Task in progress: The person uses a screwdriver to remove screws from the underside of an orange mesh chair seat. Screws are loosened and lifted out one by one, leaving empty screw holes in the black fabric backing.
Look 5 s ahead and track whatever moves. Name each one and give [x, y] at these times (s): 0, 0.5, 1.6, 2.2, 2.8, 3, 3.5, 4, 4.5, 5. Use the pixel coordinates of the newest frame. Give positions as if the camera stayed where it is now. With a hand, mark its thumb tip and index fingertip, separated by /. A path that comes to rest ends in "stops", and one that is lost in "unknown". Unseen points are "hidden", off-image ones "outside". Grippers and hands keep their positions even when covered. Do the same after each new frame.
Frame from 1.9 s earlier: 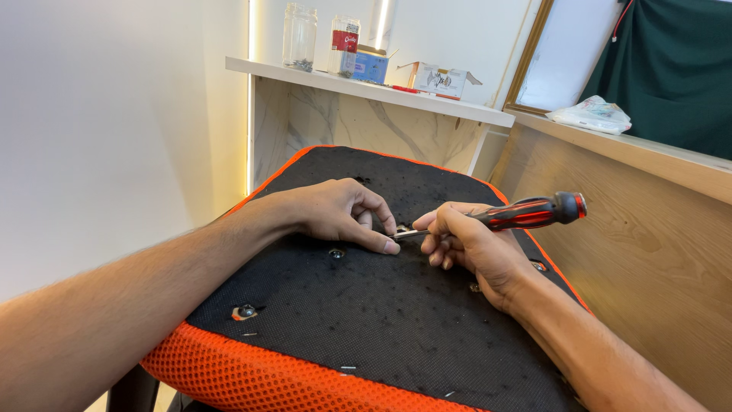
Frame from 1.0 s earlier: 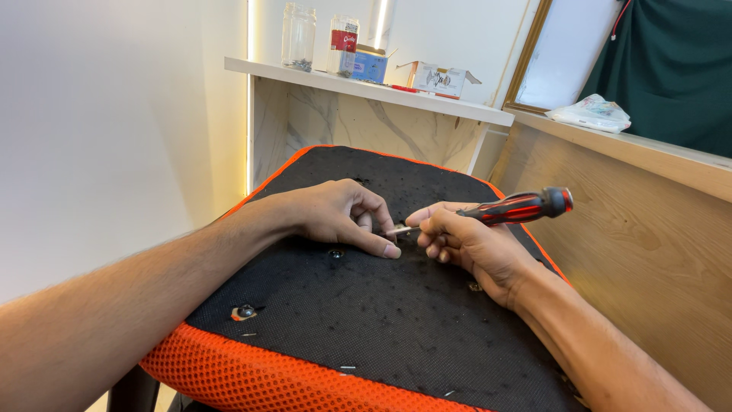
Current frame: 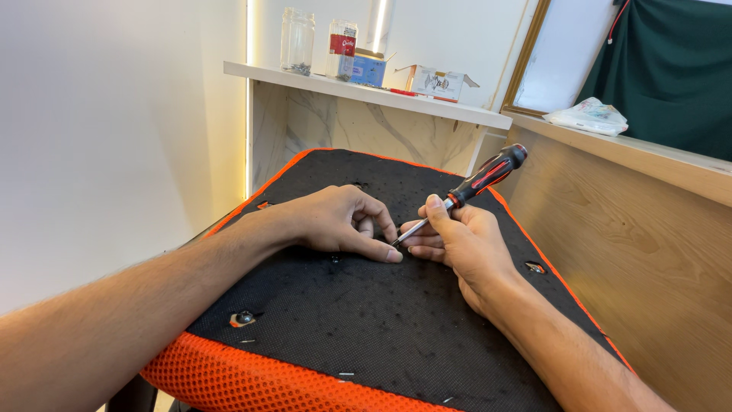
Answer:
red and black screwdriver: [465, 191] [468, 188] [461, 184] [462, 195] [473, 198] stops
right hand: [432, 197]/[419, 218] [436, 196]/[426, 213] [428, 202]/[422, 212] [416, 216]/[415, 219] [426, 217]/[425, 218] [423, 215]/[423, 220] [425, 216]/[425, 218] [428, 216]/[426, 219] stops

